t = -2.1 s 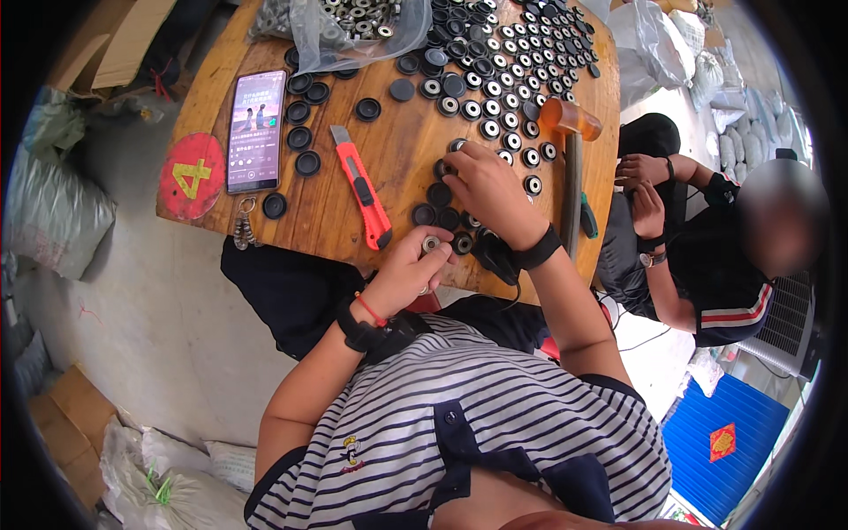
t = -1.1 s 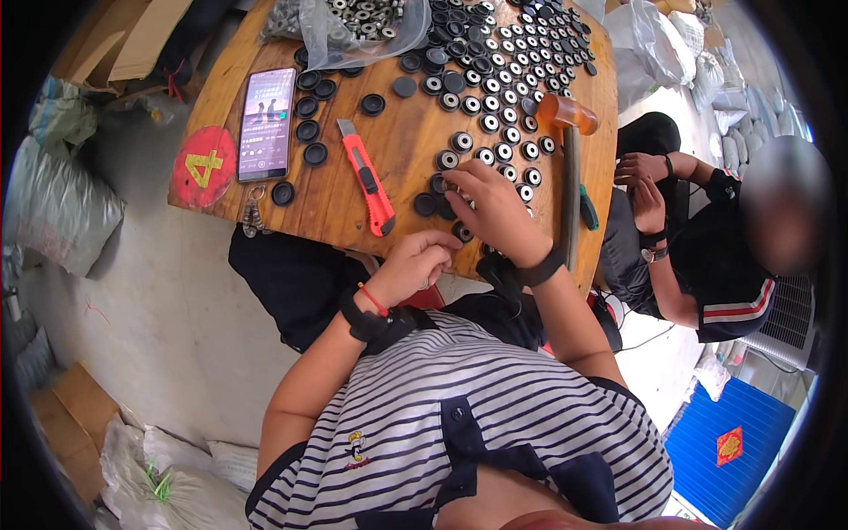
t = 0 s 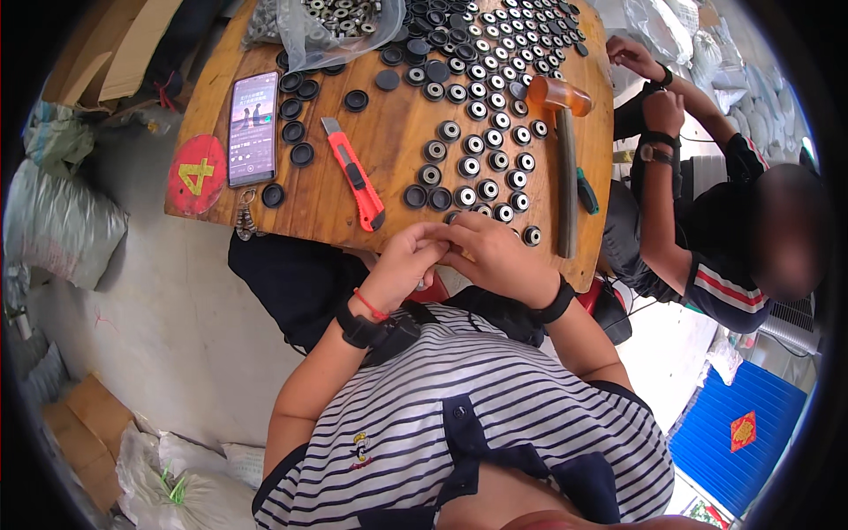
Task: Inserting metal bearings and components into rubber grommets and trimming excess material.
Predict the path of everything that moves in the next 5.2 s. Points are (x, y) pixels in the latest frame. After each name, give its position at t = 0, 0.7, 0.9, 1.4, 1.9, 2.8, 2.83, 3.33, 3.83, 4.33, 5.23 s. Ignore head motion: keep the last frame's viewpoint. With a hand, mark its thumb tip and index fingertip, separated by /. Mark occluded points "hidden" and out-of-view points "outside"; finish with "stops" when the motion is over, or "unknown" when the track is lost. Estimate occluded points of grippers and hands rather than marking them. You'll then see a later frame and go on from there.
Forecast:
red utility knife: (354, 175) (354, 175) (354, 175) (354, 175) (354, 175) (354, 175) (354, 175) (354, 175) (354, 175) (354, 175) (542, 246)
handful of metal inserts: (423, 281) (406, 258) (406, 258) (407, 253) (408, 252) (396, 256) (396, 257) hidden hidden hidden hidden
left hand: (444, 242)/(453, 235) (412, 223)/(424, 223) (413, 224)/(425, 224) (406, 214)/(421, 218) (395, 217)/(419, 226) (393, 224)/(410, 237) (394, 225)/(410, 238) (271, 22)/(299, 20) (413, 173)/(401, 164) (426, 186)/(411, 166) (466, 210)/(446, 198)
right hand: (451, 259)/(437, 236) (446, 211)/(449, 193) (447, 211)/(449, 194) (442, 220)/(444, 199) (419, 265)/(413, 240) (420, 210)/(422, 194) (420, 209)/(422, 194) (528, 232)/(539, 213) (578, 195)/(584, 185) (557, 213)/(577, 186) (553, 236)/(525, 230)

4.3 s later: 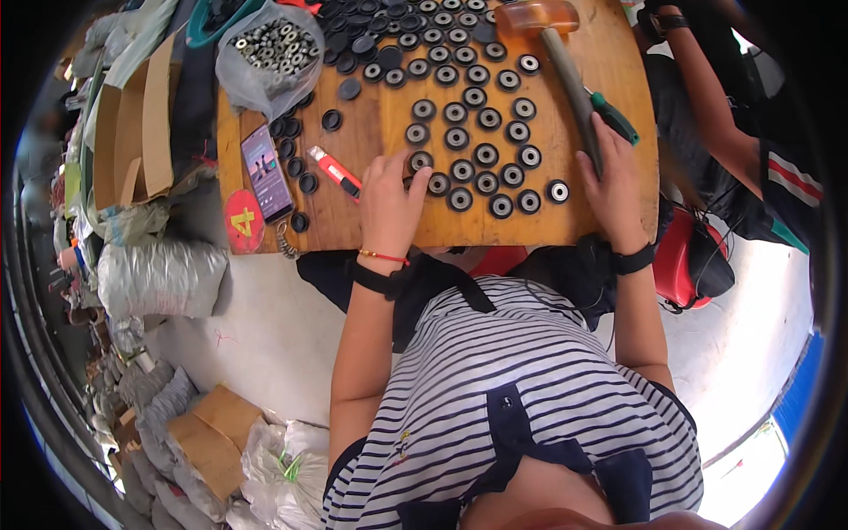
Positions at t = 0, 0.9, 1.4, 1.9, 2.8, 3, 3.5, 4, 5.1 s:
red utility knife: (337, 172) (561, 203) (558, 213) (539, 218) (525, 261) (521, 263) (530, 278) (540, 277) (514, 253)
black rubber grommet with metal insert: (420, 162) (420, 162) (418, 163) (472, 213) (479, 249) (485, 258) (489, 275) (490, 286) (492, 319)
left hand: (425, 172)/(405, 157) (456, 188)/(436, 181) (421, 163)/(408, 155) (468, 227)/(460, 193) (469, 250)/(479, 241) (473, 256)/(488, 249) (482, 277)/(493, 278) (481, 290)/(496, 289) (485, 331)/(501, 322)
right hand: (585, 155)/(595, 115) (551, 193)/(522, 193) (554, 202)/(527, 197) (522, 223)/(508, 220) (520, 283)/(517, 249) (515, 287)/(512, 252) (522, 303)/(515, 265) (533, 293)/(527, 258) (510, 284)/(515, 252)

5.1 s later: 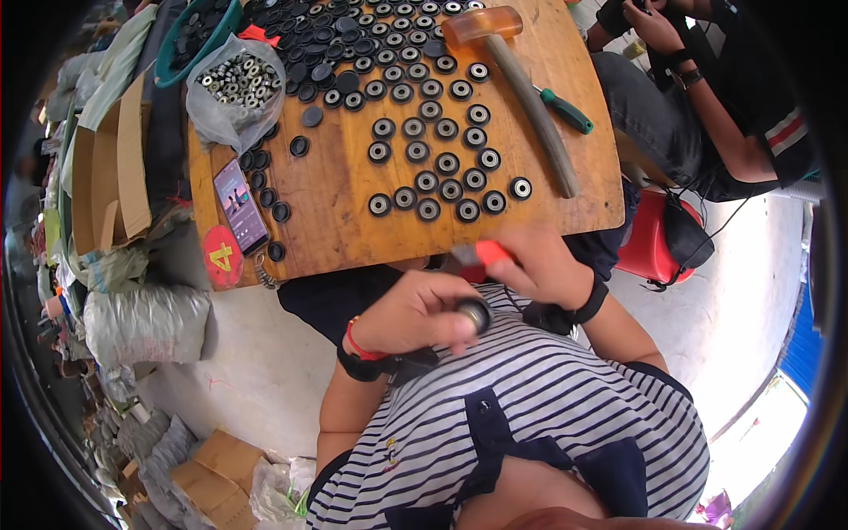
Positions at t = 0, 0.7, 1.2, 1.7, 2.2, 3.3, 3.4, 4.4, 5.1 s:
red utility knife: (488, 253) (527, 230) (519, 241) (482, 256) (500, 232) (505, 216) (505, 214) (511, 224) (491, 268)
black rubber grommet with metal insert: (472, 314) hidden hidden (349, 182) stops
black rubber grommet with metal insert: (379, 151) (379, 151) (378, 168) (439, 245) (452, 261) (442, 250) (441, 248) hidden (381, 164)
black rubber grommet with metal insert: (417, 151) (417, 151) (417, 151) (417, 151) (417, 151) (417, 151) (417, 151) (412, 159) (466, 249)
left hand: (467, 328)/(483, 318) (366, 165)/(342, 168) (392, 177)/(380, 163) (415, 227)/(441, 258) (430, 239)/(457, 272) (434, 237)/(435, 267) (419, 217)/(417, 243) (418, 164)/(402, 150) (440, 236)/(452, 246)
right hand: (486, 281)/(487, 251) (522, 244)/(517, 223) (511, 253)/(508, 228) (477, 275)/(474, 240) (487, 258)/(488, 227) (499, 234)/(500, 216) (502, 232)/(503, 215) (508, 237)/(508, 216) (484, 290)/(484, 251)

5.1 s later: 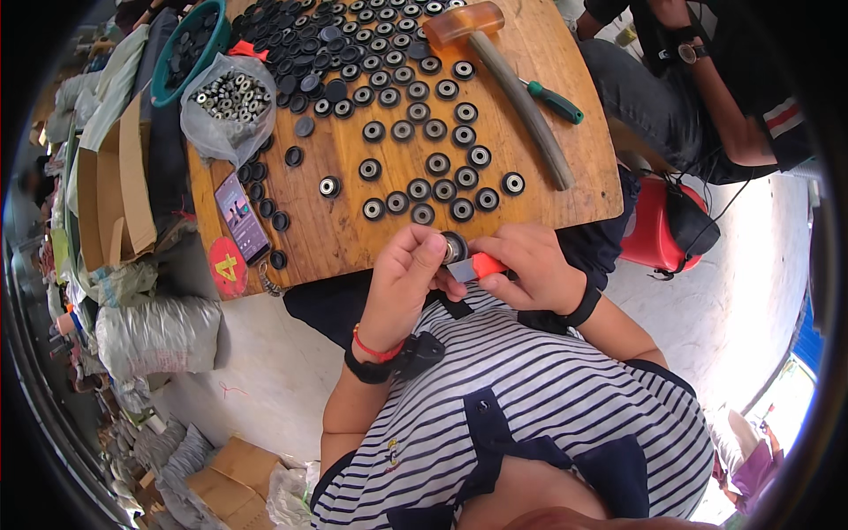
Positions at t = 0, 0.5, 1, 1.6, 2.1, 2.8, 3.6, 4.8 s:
red utility knife: (484, 265) (507, 212) (496, 251) (497, 240) (483, 284) (499, 258) (489, 238) (558, 200)
black rubber grommet with metal insert: (450, 248) (470, 276) (463, 277) (475, 321) (453, 271) (448, 278) (369, 189) hidden
left hand: (429, 236)/(444, 245) (448, 259)/(458, 265) (454, 267)/(466, 267) (462, 302)/(471, 301) (440, 268)/(449, 265) (438, 276)/(447, 271) (362, 192)/(360, 184) (371, 163)/(362, 157)
right hand: (478, 287)/(476, 248) (497, 242)/(499, 215) (487, 261)/(488, 235) (496, 264)/(496, 237) (478, 305)/(480, 271) (488, 279)/(488, 253) (489, 255)/(491, 236) (568, 187)/(543, 195)

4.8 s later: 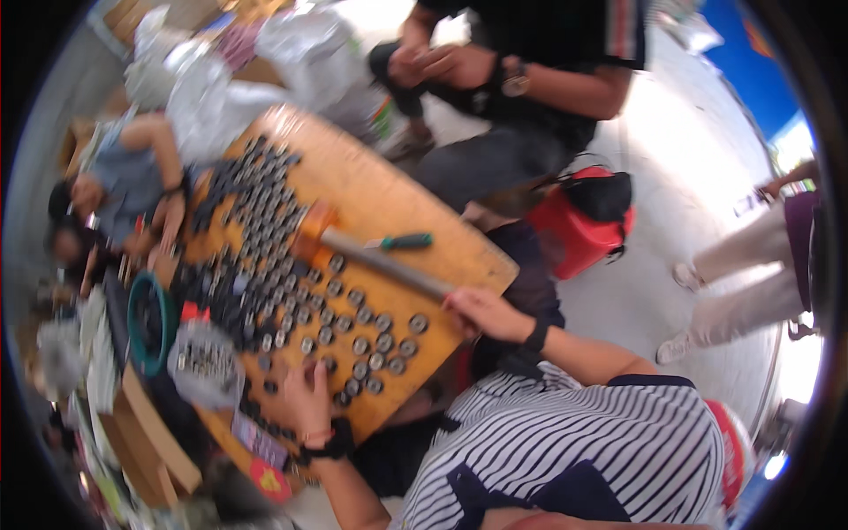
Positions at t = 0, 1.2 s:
left hand: (321, 366)/(314, 364) (376, 393)/(362, 383)

